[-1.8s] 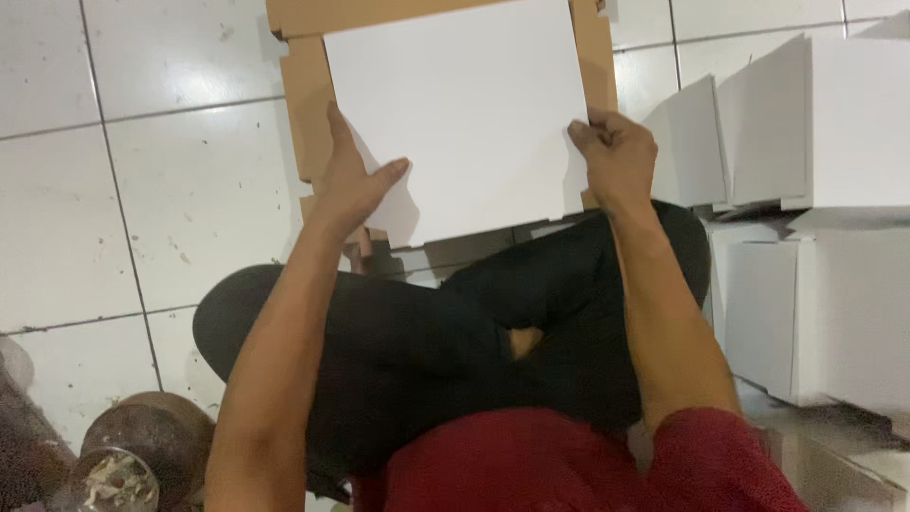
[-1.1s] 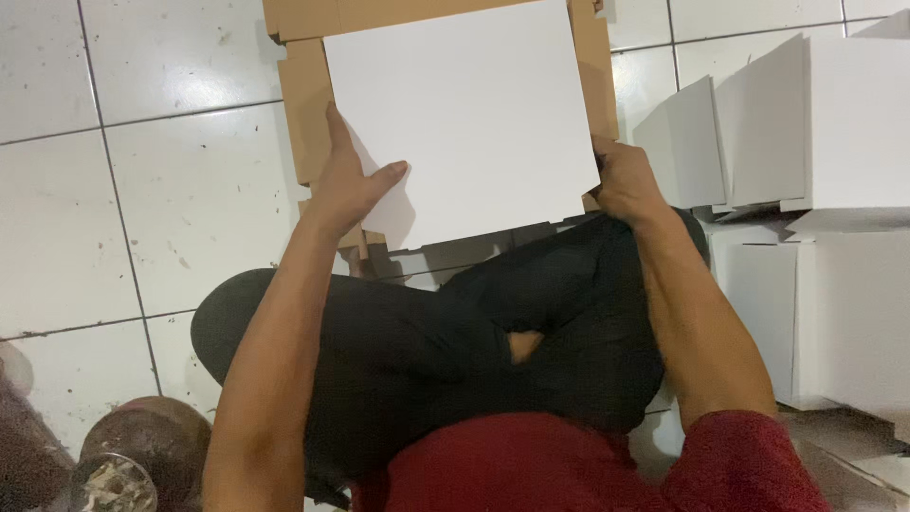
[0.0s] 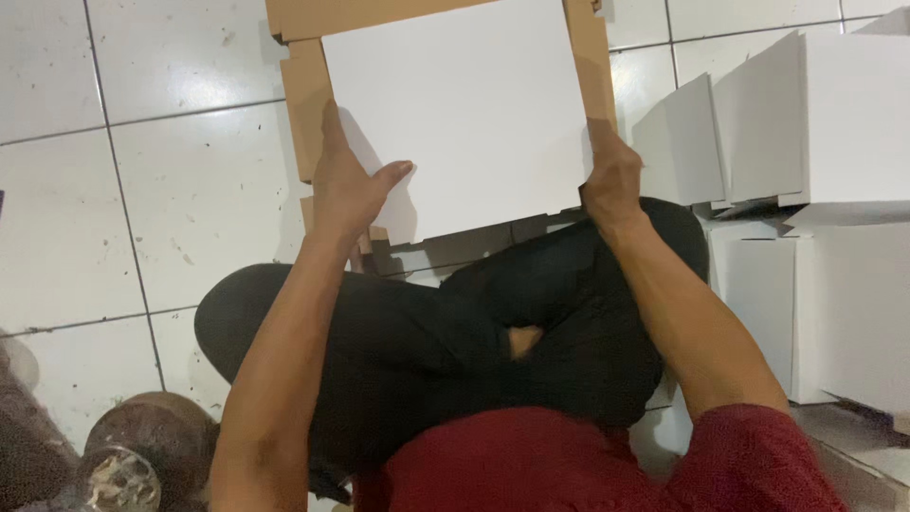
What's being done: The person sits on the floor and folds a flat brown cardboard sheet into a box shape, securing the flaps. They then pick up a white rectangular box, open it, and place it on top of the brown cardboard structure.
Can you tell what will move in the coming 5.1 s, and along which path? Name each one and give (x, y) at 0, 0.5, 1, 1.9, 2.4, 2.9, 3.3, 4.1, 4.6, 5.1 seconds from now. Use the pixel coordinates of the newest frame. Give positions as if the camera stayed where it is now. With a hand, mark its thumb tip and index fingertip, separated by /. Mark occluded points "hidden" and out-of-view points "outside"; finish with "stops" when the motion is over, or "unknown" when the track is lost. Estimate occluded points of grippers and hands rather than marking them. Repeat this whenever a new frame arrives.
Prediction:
left hand: (409, 160)/(335, 101) (402, 161)/(332, 105) (392, 178)/(338, 113) (333, 226)/(347, 165) (354, 186)/(360, 180) (345, 174)/(347, 158) (410, 187)/(353, 124) (349, 180)/(371, 125) (350, 182)/(370, 129) (348, 167)/(374, 121)
right hand: (585, 140)/(588, 112) (574, 151)/(574, 128) (528, 124)/(580, 69) (506, 213)/(481, 163) (478, 232)/(478, 175) (529, 148)/(590, 73) (568, 144)/(592, 75) (587, 134)/(586, 91) (591, 131)/(584, 87) (611, 139)/(583, 90)

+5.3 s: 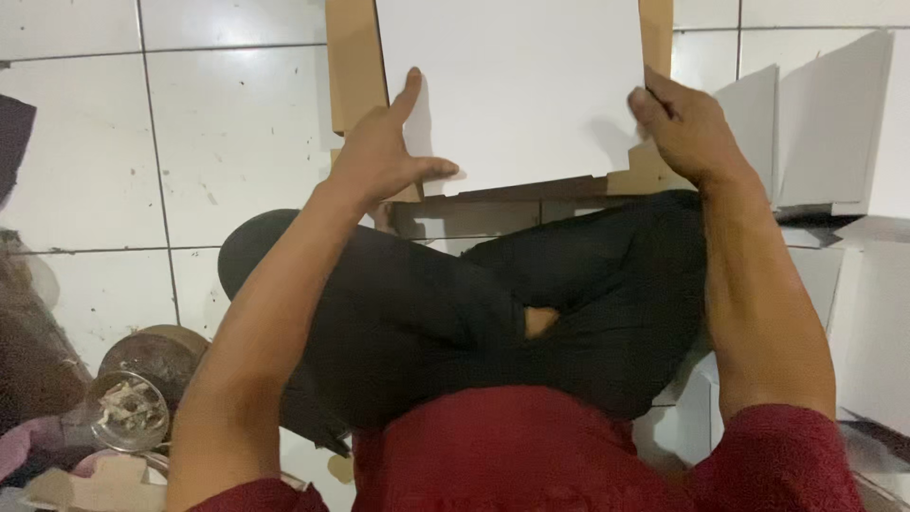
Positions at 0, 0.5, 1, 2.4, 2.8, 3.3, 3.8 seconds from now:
white cardboard box: (515, 78) (513, 70) (509, 55) (507, 47) (512, 118) stops
left hand: (461, 169)/(414, 69) (449, 169)/(416, 68) (440, 164)/(415, 72) (398, 137)/(407, 71) (451, 147)/(419, 120) (473, 107)/(406, 5) (464, 62)/(404, 20)
right hand: (640, 95)/(625, 85) (581, 156)/(661, 59) (521, 343)/(495, 296) (598, 114)/(622, 116) (584, 167)/(621, 129) (580, 101)/(628, 38) (597, 77)/(621, 50)

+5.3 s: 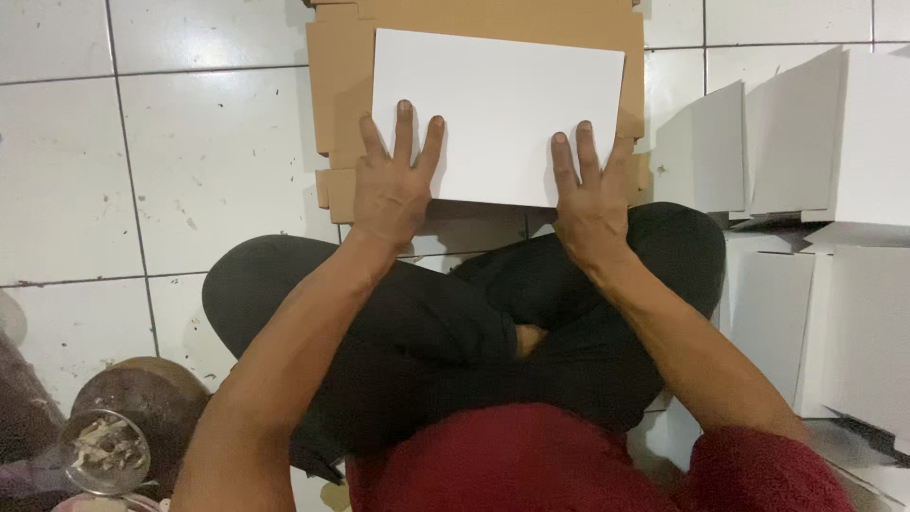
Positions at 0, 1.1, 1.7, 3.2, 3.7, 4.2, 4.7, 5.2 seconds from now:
white cardboard box: (495, 119) (505, 70) (503, 89) (520, 35) (517, 34) (517, 30) (512, 74) (501, 107)
left hand: (406, 172)/(439, 120) (427, 139)/(391, 82) (412, 124)/(355, 42) outside outside outside (426, 109)/outside (407, 192)/(374, 82)
right hand: (571, 178)/(554, 135) (571, 154)/(588, 76) (583, 102)/(601, 47) outside outside outside (608, 10)/(619, 32) (594, 97)/(607, 76)

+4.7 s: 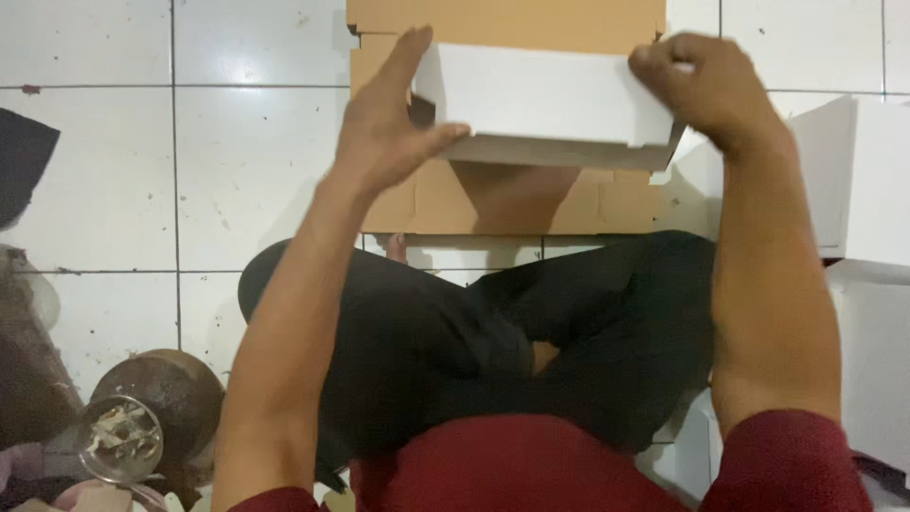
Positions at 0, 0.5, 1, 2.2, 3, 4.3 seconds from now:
white cardboard box: (547, 104) (535, 132) (554, 130) (549, 117) (557, 117) (551, 127)
left hand: (467, 131)/(422, 31) (442, 205)/(421, 104) (438, 169)/(440, 121) (430, 86)/(440, 66) (551, 156)/(551, 164) (552, 190)/(552, 197)
right hand: (638, 53)/(647, 72) (623, 128)/(634, 111) (732, 99)/(660, 117) (653, 129)/(679, 95) (656, 139)/(695, 104) (644, 161)/(710, 128)

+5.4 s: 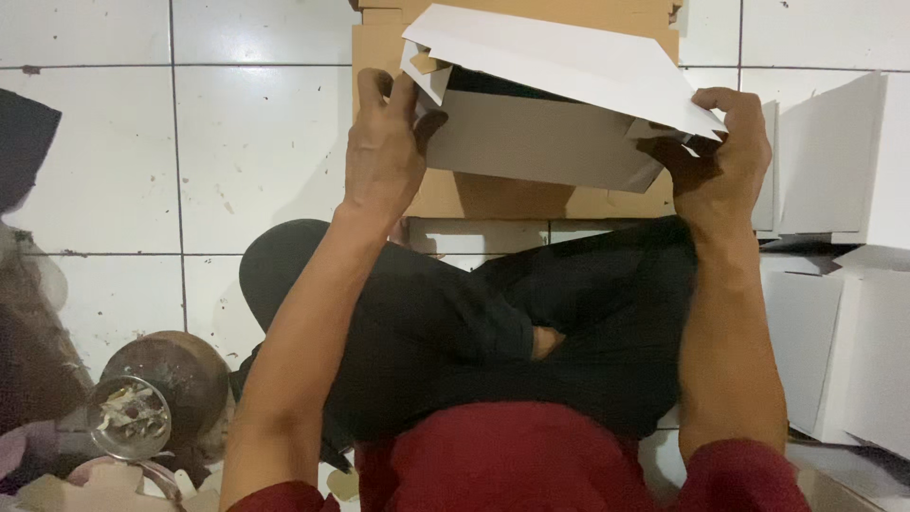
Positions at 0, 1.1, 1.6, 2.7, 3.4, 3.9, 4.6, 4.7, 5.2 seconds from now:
white cardboard box: (555, 100) (550, 106) (544, 108) (544, 109) (548, 127) (537, 125) (539, 94) (543, 91) (554, 123)
left hand: (428, 113)/(414, 92) (400, 134)/(407, 105) (437, 164)/(407, 88) (456, 168)/(410, 88) (436, 217)/(415, 150) (409, 162)/(420, 137) (425, 166)/(428, 111) (426, 160)/(432, 109) (455, 214)/(447, 165)
right hand: (639, 137)/(697, 101) (644, 153)/(694, 106) (638, 145)/(699, 107) (634, 143)/(697, 107) (685, 132)/(679, 121) (659, 201)/(645, 142) (632, 192)/(637, 135) (630, 197)/(651, 130) (640, 189)/(654, 143)

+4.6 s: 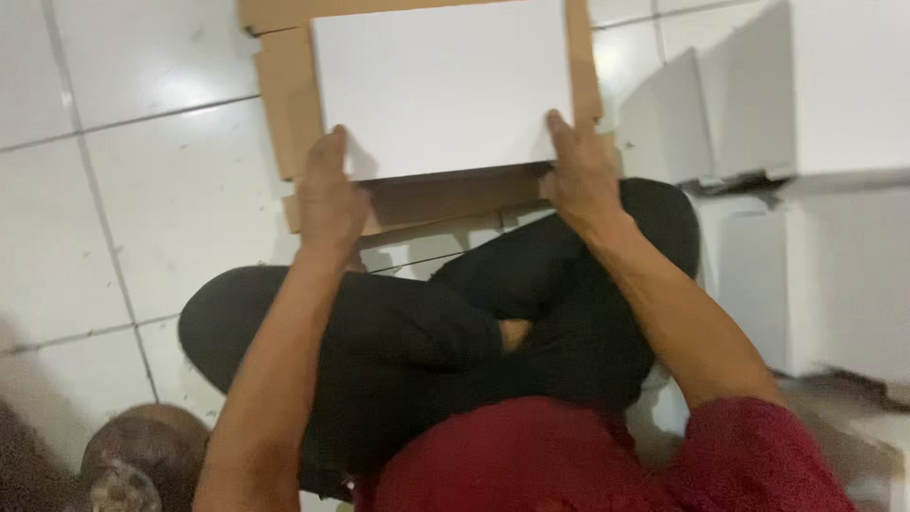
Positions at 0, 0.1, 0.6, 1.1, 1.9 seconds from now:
white cardboard box: (445, 90) (450, 85) (465, 117) (457, 118) (459, 107)
left hand: (351, 186)/(337, 130) (351, 179)/(343, 126) (392, 227)/(370, 182) (416, 211)/(365, 185) (371, 209)/(335, 155)
right hand: (562, 168)/(550, 111) (564, 172)/(567, 102) (563, 167)/(571, 115) (543, 130)/(576, 121) (569, 148)/(567, 144)

